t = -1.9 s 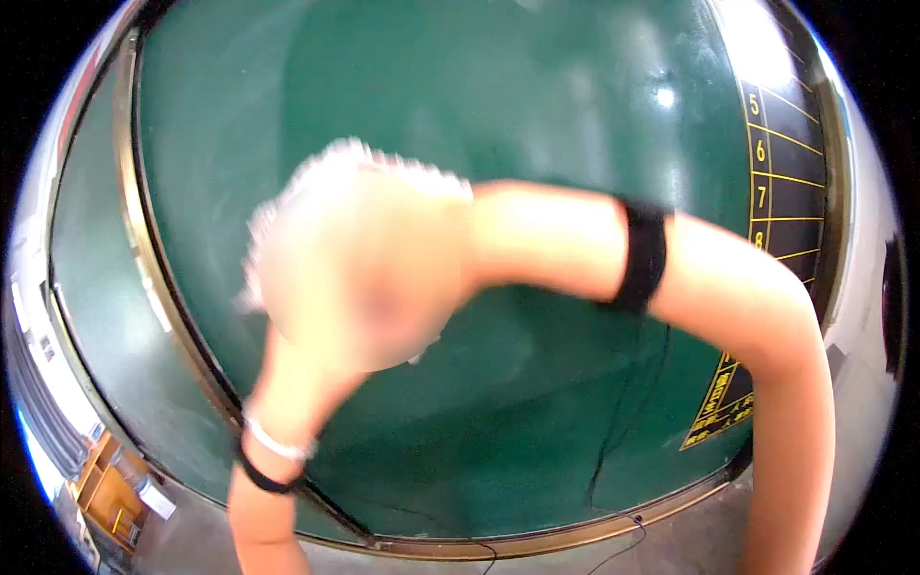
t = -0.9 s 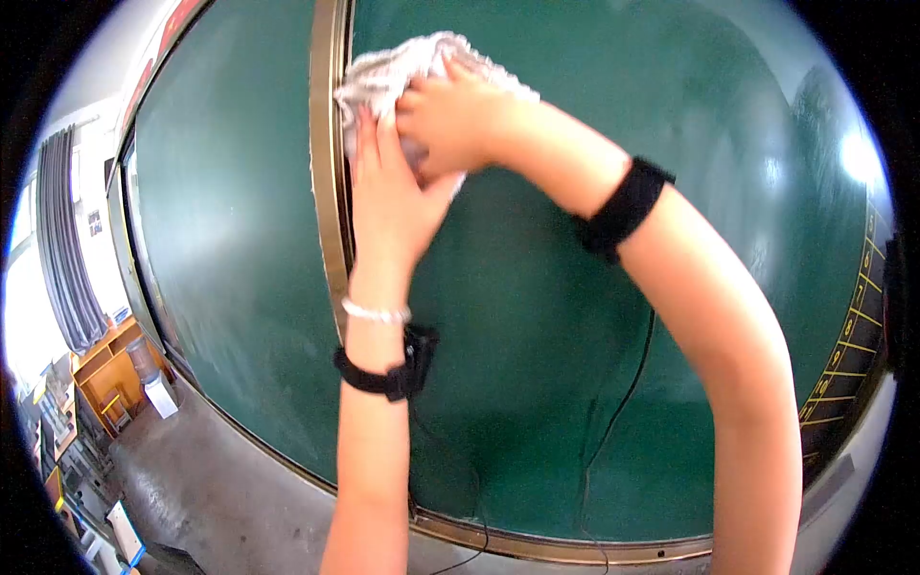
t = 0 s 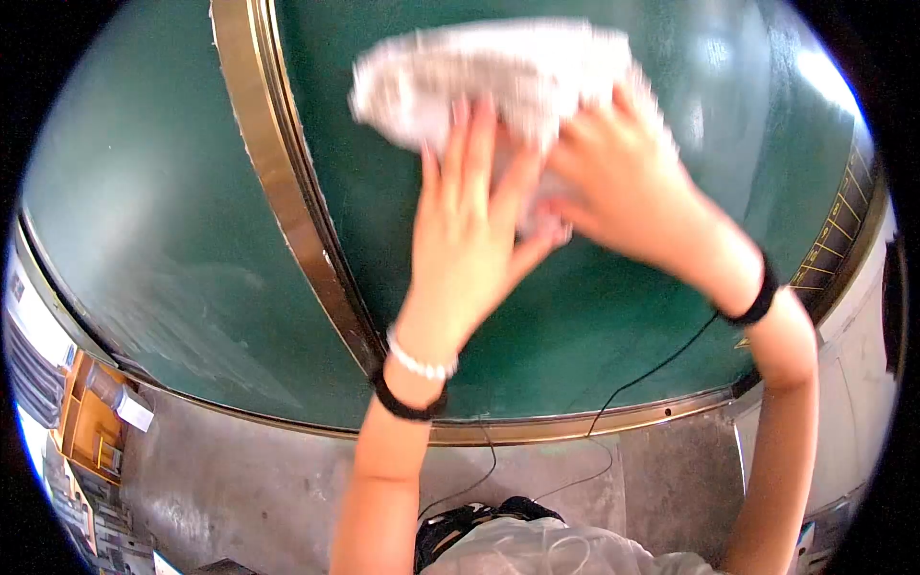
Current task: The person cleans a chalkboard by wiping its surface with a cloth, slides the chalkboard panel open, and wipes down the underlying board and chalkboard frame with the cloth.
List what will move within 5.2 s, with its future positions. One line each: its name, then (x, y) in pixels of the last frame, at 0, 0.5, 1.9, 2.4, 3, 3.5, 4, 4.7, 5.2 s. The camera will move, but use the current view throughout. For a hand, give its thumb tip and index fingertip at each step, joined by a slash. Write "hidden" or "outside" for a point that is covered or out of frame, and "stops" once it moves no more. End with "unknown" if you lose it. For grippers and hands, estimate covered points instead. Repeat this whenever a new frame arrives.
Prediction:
white cleaning cloth: (506, 93) (502, 351) (525, 416) (491, 418) (495, 415) (494, 417) (605, 346) (472, 399) (513, 408)
left hand: (552, 230)/(542, 136) (500, 399)/(489, 378) (501, 446)/(504, 424) (493, 454)/(495, 431) (484, 446)/(478, 432) (492, 437)/(488, 437) (576, 389)/(579, 358) (472, 435)/(487, 418) (487, 443)/(512, 434)
right hand: (553, 203)/(547, 149) (514, 386)/(508, 371) (547, 436)/(536, 430) (512, 433)/(505, 427) (510, 436)/(499, 429) (510, 437)/(503, 430) (616, 376)/(613, 367) (480, 421)/(481, 419) (493, 427)/(499, 415)

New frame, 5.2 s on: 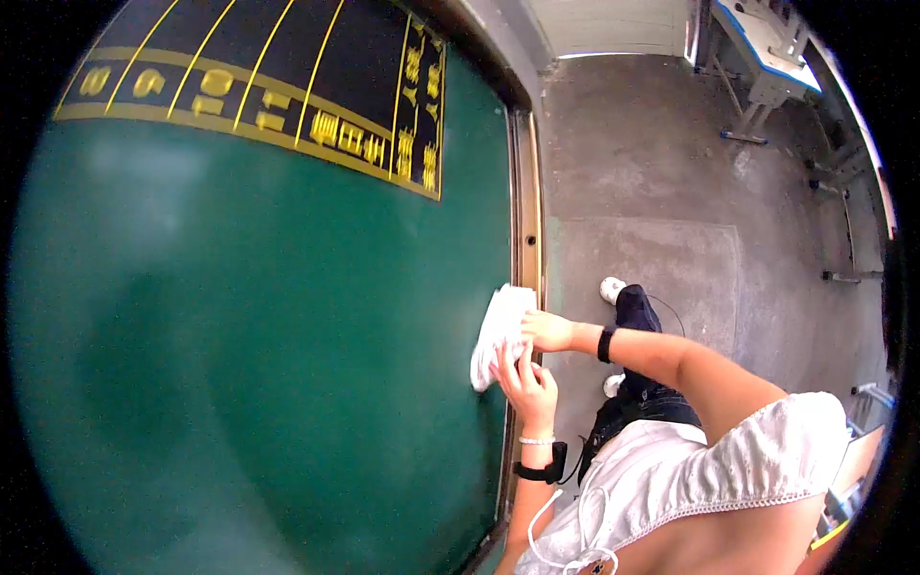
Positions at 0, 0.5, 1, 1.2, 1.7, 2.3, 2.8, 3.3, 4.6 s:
white cleaning cloth: (503, 331) (500, 92) (475, 143) (457, 42) (473, 121) (489, 83) (504, 233) (505, 164) (465, 279)
left hand: (533, 367)/(528, 344) (515, 221)/(505, 192) (554, 256)/(548, 246) (541, 222)/(539, 213) (529, 233)/(527, 226) (517, 242)/(525, 239) (544, 307)/(551, 299) (516, 289)/(511, 273) (500, 312)/(466, 300)
right hand: (521, 346)/(510, 340) (487, 94)/(497, 86) (465, 180)/(464, 145) (449, 66)/(453, 37) (460, 161)/(471, 118) (483, 81)/(492, 70) (498, 212)/(494, 238) (492, 123)/(479, 154) (422, 205)/(427, 255)

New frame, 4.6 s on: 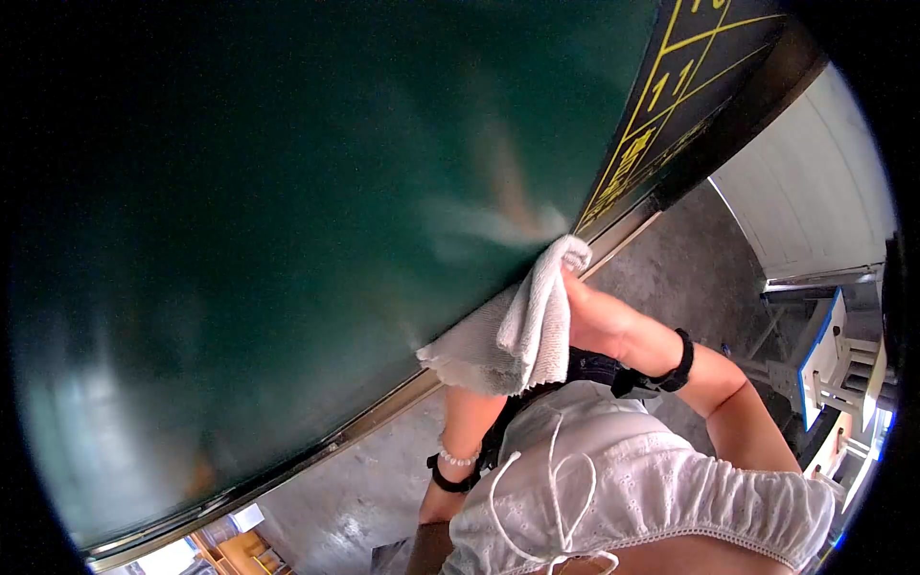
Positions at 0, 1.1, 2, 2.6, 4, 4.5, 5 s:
white cleaning cloth: (515, 328) (277, 485) (266, 515) (260, 519) (247, 498) (369, 436) (576, 309)
left hand: (508, 363)/(495, 330) (283, 481)/(255, 475) (292, 557)/(284, 552) (289, 499)/(246, 504) (294, 532)/(252, 528) (436, 470)/(382, 462) (589, 386)/(588, 356)
right hand: (555, 259)/(507, 279) (317, 538)/(297, 511) (286, 495)/(312, 500) (308, 565)/(289, 570) (296, 501)/(263, 499) (407, 444)/(380, 436) (566, 328)/(585, 288)

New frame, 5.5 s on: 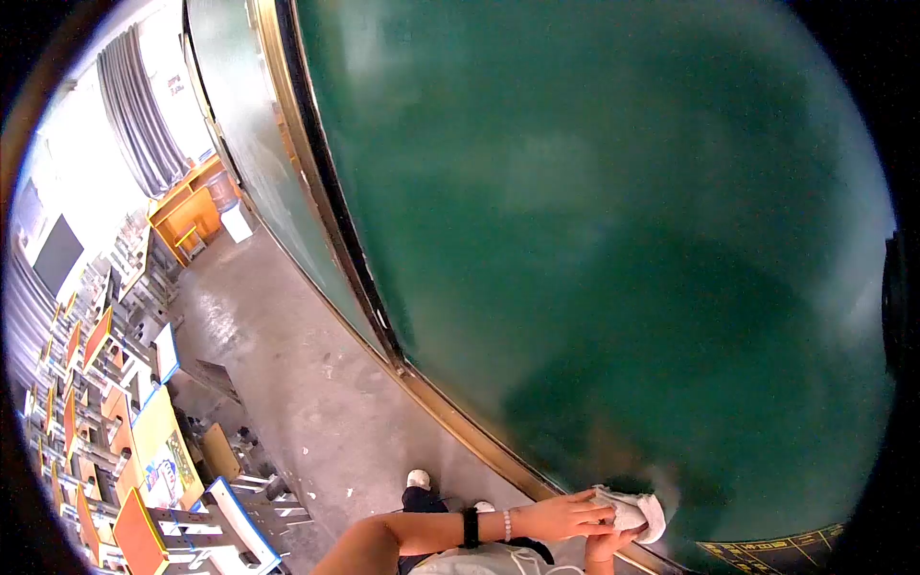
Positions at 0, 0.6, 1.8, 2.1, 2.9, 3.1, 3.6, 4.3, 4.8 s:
white cleaning cloth: (632, 512) (522, 438) (298, 197) (291, 183) (219, 120) (228, 147) (228, 139) (261, 198) (219, 111)
left hand: (585, 533)/(611, 527) (486, 496)/(515, 472) (228, 360)/(225, 332) (221, 285)/(224, 259) (210, 188)/(211, 171) (209, 172)/(204, 161) (223, 152)/(221, 137) (250, 207)/(253, 192) (211, 135)/(213, 114)
right hand: (597, 517)/(617, 502) (512, 480)/(519, 454) (302, 224)/(287, 197) (289, 207)/(281, 184) (214, 131)/(217, 123) (224, 158)/(225, 152) (230, 158)/(232, 147) (259, 219)/(262, 210) (221, 134)/(223, 120)

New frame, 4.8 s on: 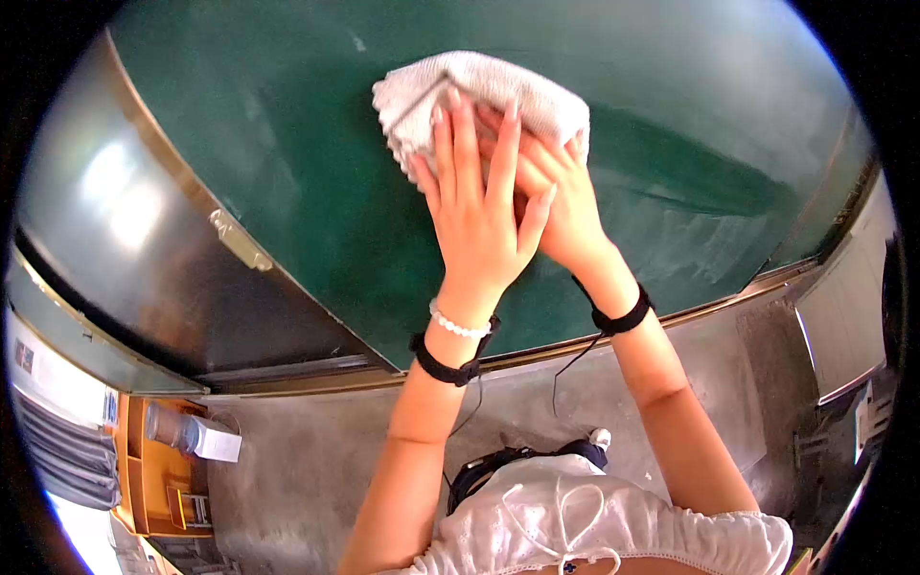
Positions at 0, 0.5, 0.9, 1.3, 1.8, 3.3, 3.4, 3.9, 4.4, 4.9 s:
white cleaning cloth: (482, 109) (500, 299) (615, 106) (565, 305) (673, 148) (719, 206) (753, 176) (680, 267) (691, 230) (710, 232)
left hand: (550, 185)/(509, 111) (521, 341)/(503, 305) (662, 194)/(647, 128) (582, 346)/(576, 315) (708, 210)/(698, 164) (749, 253)/(734, 210) (778, 231)/(769, 187) (692, 301)/(683, 274) (715, 269)/(699, 235) (724, 272)/(718, 243)
right hand: (502, 188)/(487, 143) (514, 335)/(499, 313) (616, 177)/(613, 136) (564, 344)/(560, 316) (668, 201)/(670, 169) (714, 253)/(710, 227) (746, 216)/(749, 190) (677, 296)/(674, 276) (693, 272)/(689, 252) (710, 268)/(707, 247)

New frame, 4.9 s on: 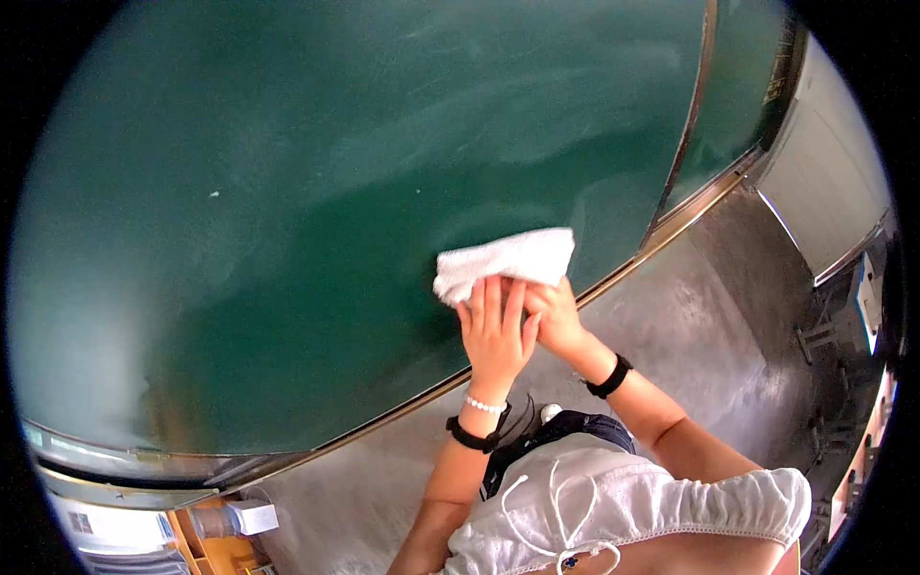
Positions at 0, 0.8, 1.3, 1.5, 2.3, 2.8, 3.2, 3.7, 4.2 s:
white cleaning cloth: (503, 262) (591, 249) (657, 150) (676, 195) (508, 222) (502, 322) (415, 256) (468, 326) (333, 225)
left hand: (537, 315)/(516, 276) (598, 299)/(601, 264) (675, 228)/(680, 182) (669, 250)/(673, 215) (556, 296)/(536, 245) (521, 351)/(510, 339) (465, 316)/(429, 273) (494, 362)/(471, 343) (326, 416)/(271, 395)
right hand: (516, 312)/(504, 285) (572, 283)/(581, 254) (637, 192)/(656, 154) (636, 216)/(655, 185) (504, 294)/(498, 250) (508, 345)/(496, 330) (445, 321)/(426, 293) (493, 358)/(471, 337) (338, 316)/(333, 207)

